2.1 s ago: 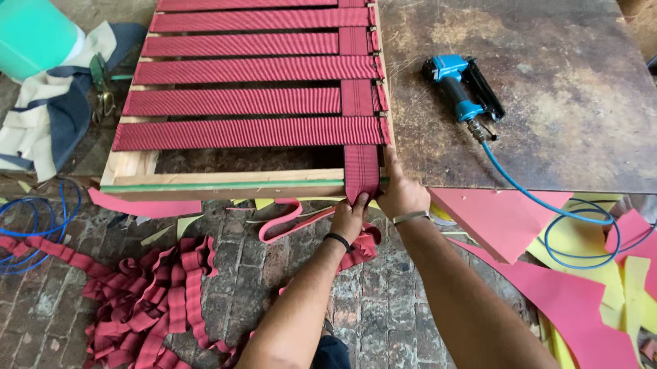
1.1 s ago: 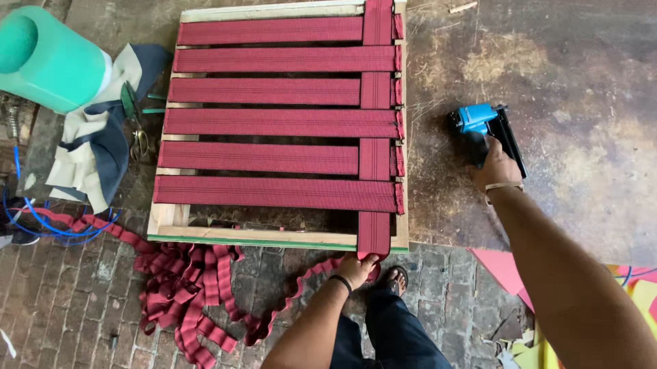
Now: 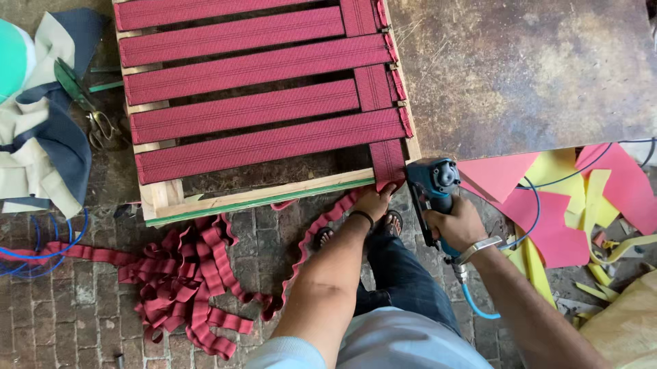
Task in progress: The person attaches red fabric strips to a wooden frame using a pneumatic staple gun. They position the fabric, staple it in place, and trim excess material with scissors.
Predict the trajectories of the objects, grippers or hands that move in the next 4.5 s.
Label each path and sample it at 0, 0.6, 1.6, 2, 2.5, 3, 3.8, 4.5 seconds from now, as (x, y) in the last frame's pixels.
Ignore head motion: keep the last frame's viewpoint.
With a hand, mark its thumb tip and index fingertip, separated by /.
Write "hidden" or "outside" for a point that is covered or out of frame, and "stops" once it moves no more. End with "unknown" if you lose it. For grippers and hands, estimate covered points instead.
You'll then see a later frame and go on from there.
blue pneumatic staple gun: (435, 200) (415, 202) (439, 202) (439, 202) (470, 170) (455, 95) (465, 91) (465, 91)
large brass-handled scissors: (87, 105) (87, 105) (87, 105) (87, 105) (87, 105) (87, 105) (87, 105) (63, 111)
long red webbing strip: (388, 169) (395, 164) (398, 167) (397, 169) (391, 174) (372, 184) (381, 176) (381, 176)
left hand: (393, 190)/(388, 184) (397, 191)/(393, 188) (405, 185)/(393, 181) (406, 190)/(399, 186) (396, 184)/(394, 184) (362, 205)/(356, 218) (93, 160)/(71, 166) (86, 129)/(84, 138)
right hand: (426, 213)/(429, 211) (405, 216)/(409, 214) (425, 213)/(429, 213) (427, 213)/(430, 212) (460, 176)/(463, 165) (448, 121)/(446, 93) (329, 110)/(346, 62) (321, 118)/(333, 83)

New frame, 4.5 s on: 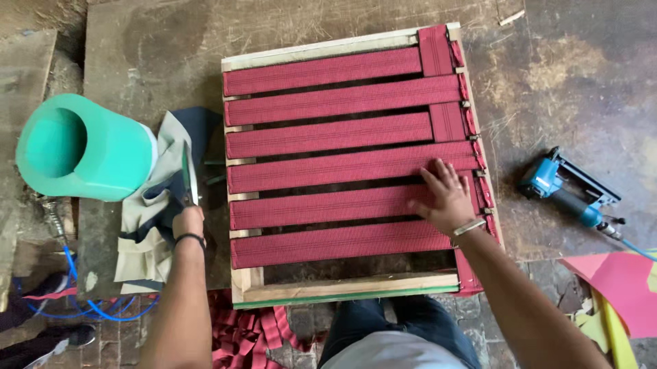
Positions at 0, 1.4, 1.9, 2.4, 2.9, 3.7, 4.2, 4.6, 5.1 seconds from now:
blue pneumatic staple gun: (567, 191) (567, 191) (567, 191) (567, 191) (567, 191) (551, 166) (569, 222) (547, 320) (541, 322)
large brass-handled scissors: (192, 190) (547, 269) (517, 266) (511, 273) (503, 277) (463, 169) stops
long red webbing strip: (469, 279) (449, 277) (459, 288) (461, 289) (470, 309) (469, 277) (467, 323) (451, 307) (437, 310)
left hand: (201, 199)/(198, 204) (453, 286)/(443, 282) (461, 286)/(452, 284) (462, 289)/(448, 281) (468, 304)/(453, 298) (471, 256)/(455, 256) (476, 307)/(475, 283) (446, 297)/(472, 265) (448, 302)/(475, 273)
right hand: (411, 206)/(423, 173) (576, 288)/(574, 274) (541, 284)/(550, 267) (526, 294)/(532, 282) (529, 297)/(540, 283) (551, 197)/(574, 160) (560, 234)/(568, 209) (534, 331)/(540, 340) (519, 321)/(529, 339)

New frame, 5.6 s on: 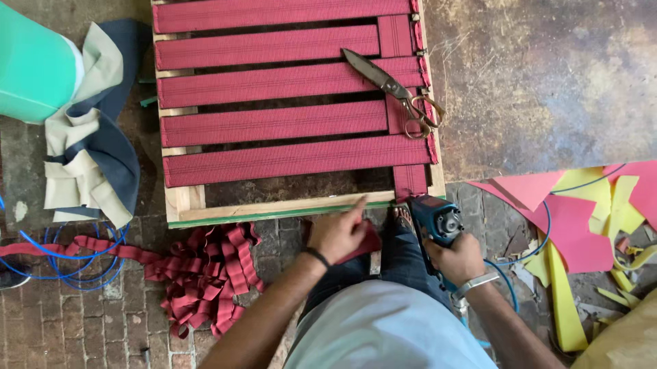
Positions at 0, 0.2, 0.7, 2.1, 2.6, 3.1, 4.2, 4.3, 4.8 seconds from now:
blue pneumatic staple gun: (437, 234) (440, 234) (509, 183) (509, 117) stops
long red webbing strip: (359, 241) (348, 242) (366, 226) (374, 219) (371, 220) (374, 218) (367, 195) (370, 196) (365, 182)
left hand: (367, 226)/(369, 197) (350, 228)/(348, 219) (357, 210)/(351, 205) (352, 151)/(352, 151) (360, 168)/(360, 160) (352, 140)/(354, 138) (359, 126)/(356, 128) (361, 122)/(359, 128) (361, 129)/(356, 133)
right hand: (432, 243)/(438, 256) (426, 244)/(434, 257) (495, 190)/(495, 183) (380, 200)/(379, 203) (371, 196)/(369, 193) (378, 203)/(382, 207) (354, 159)/(366, 153) (352, 161)/(364, 152) (365, 156)/(372, 140)

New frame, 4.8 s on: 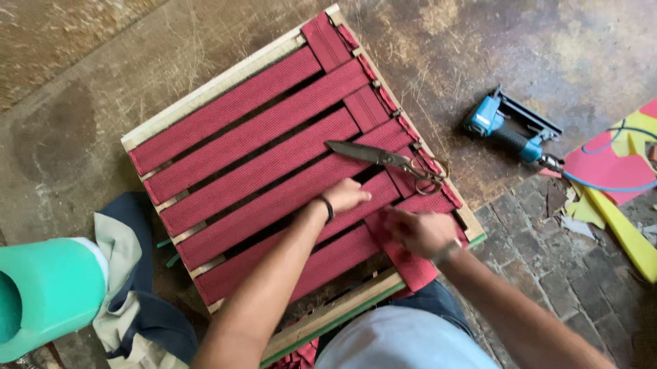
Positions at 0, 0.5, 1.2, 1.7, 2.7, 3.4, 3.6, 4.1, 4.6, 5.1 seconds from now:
large brass-handled scissors: (390, 160) (396, 138) (440, 112) stops
long red webbing strip: (400, 248) (386, 242) (330, 145) (321, 169) (334, 158) (324, 158) (316, 152) (332, 167) (321, 169) (288, 106)
left hand: (371, 195)/(367, 199) (350, 187)/(348, 181) (306, 99)/(305, 98) (292, 127)/(289, 127) (299, 125)/(296, 126) (301, 124)/(298, 123) (303, 120)/(300, 119) (298, 134)/(310, 126) (291, 121)/(294, 118) (266, 64)/(260, 58)
right hand: (392, 228)/(390, 208) (406, 153)/(412, 141) (335, 164)/(351, 137) (371, 306)/(380, 283) (428, 302)/(433, 289) (357, 224)/(356, 200) (312, 192)/(314, 148) (301, 179)/(327, 164) (313, 168)/(309, 154) (263, 116)/(263, 74)

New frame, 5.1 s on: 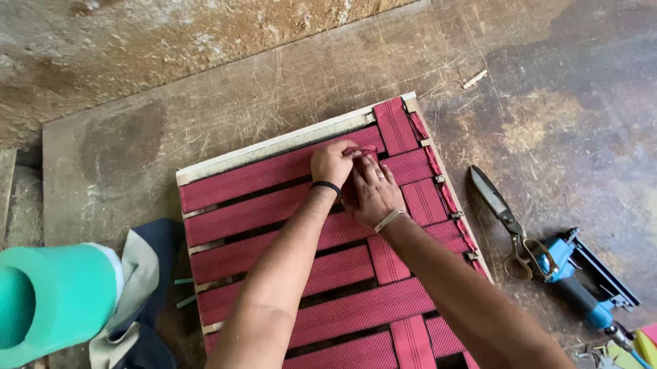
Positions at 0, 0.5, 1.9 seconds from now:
long red webbing strip: (370, 195) (379, 204) (367, 165)
left hand: (359, 148)/(354, 141) (354, 142)/(348, 148) (350, 111)/(344, 103)
right hand: (343, 199)/(354, 159) (344, 200)/(359, 162) (366, 112)/(364, 102)

